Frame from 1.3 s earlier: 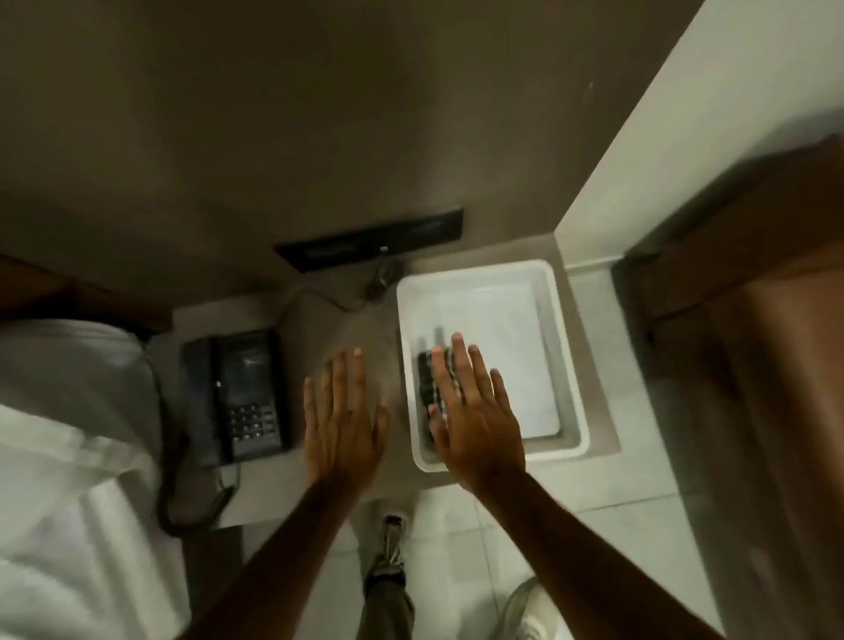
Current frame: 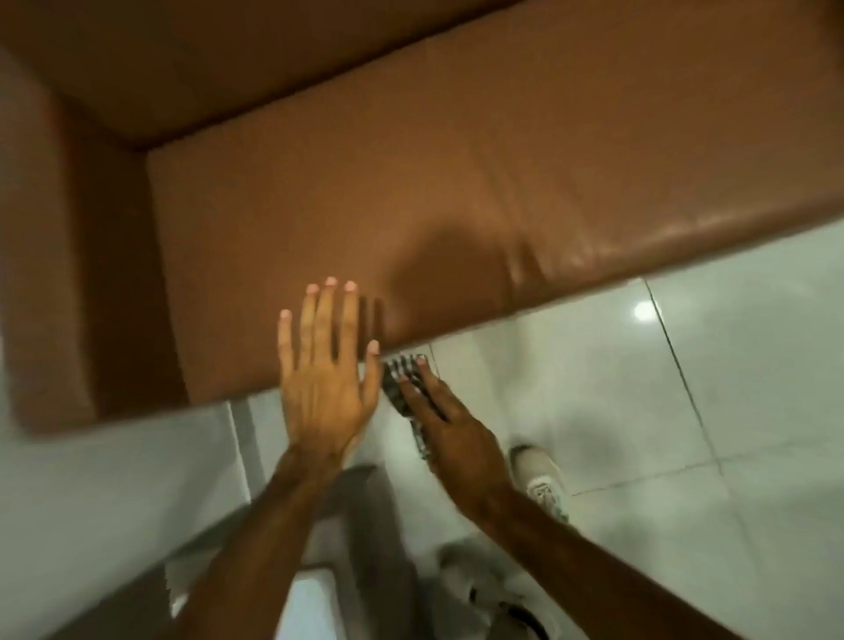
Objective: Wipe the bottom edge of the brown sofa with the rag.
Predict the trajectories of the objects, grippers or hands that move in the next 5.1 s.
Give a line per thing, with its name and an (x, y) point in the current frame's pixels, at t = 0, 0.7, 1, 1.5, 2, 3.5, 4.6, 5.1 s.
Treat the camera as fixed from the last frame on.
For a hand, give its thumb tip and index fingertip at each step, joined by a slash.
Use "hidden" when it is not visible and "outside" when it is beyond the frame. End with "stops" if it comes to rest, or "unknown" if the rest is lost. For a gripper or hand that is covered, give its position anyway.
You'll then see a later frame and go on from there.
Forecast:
dark checkered rag: (405, 383) (480, 374) (461, 337) (492, 327) (531, 317) (631, 293) (675, 275) (620, 293)
left hand: (367, 327)/(333, 273) (612, 281)/(645, 248) (598, 284)/(633, 252) (594, 282)/(631, 252) (589, 283)/(629, 252) (662, 273)/(716, 233) (702, 258)/(762, 219) (700, 256)/(762, 218)
right hand: (432, 430)/(407, 372) (493, 376)/(496, 376) (461, 338)/(464, 339) (487, 329)/(498, 332) (527, 317)/(538, 321) (619, 295)/(632, 297) (665, 280)/(676, 279) (614, 294)/(623, 295)

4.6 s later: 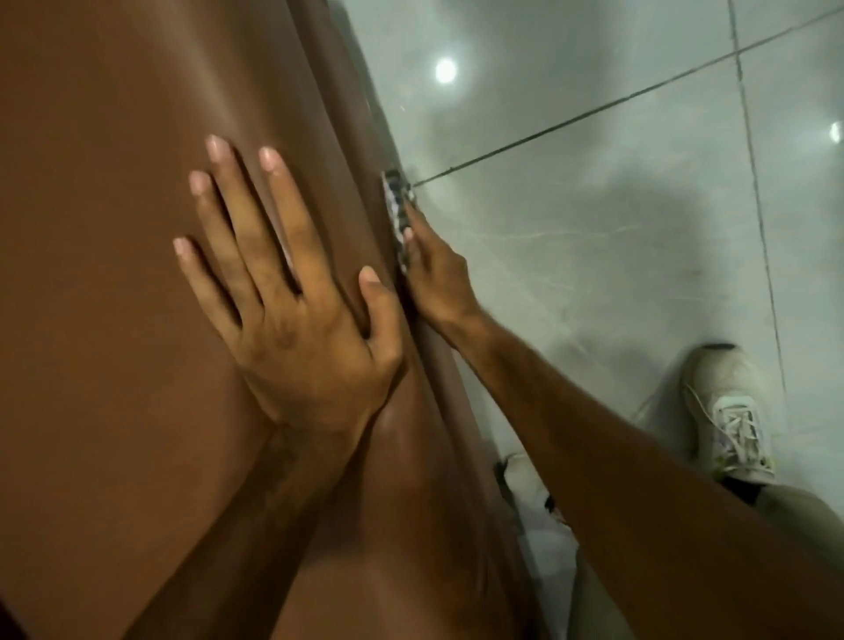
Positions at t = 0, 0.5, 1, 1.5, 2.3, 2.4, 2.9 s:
dark checkered rag: (398, 211) (432, 287) (478, 426) (513, 536) (466, 422) (488, 468) (514, 536)
left hand: (355, 259)/(246, 167) (352, 264)/(242, 168) (407, 459)/(328, 402) (408, 464)/(329, 405) (408, 461)/(328, 404) (406, 462)/(325, 404) (409, 455)/(332, 395)
right hand: (408, 234)/(404, 202) (435, 303)/(435, 275) (482, 429)/(479, 399) (511, 517)/(506, 489) (471, 437)/(470, 398) (492, 457)/(489, 427) (515, 531)/(507, 513)

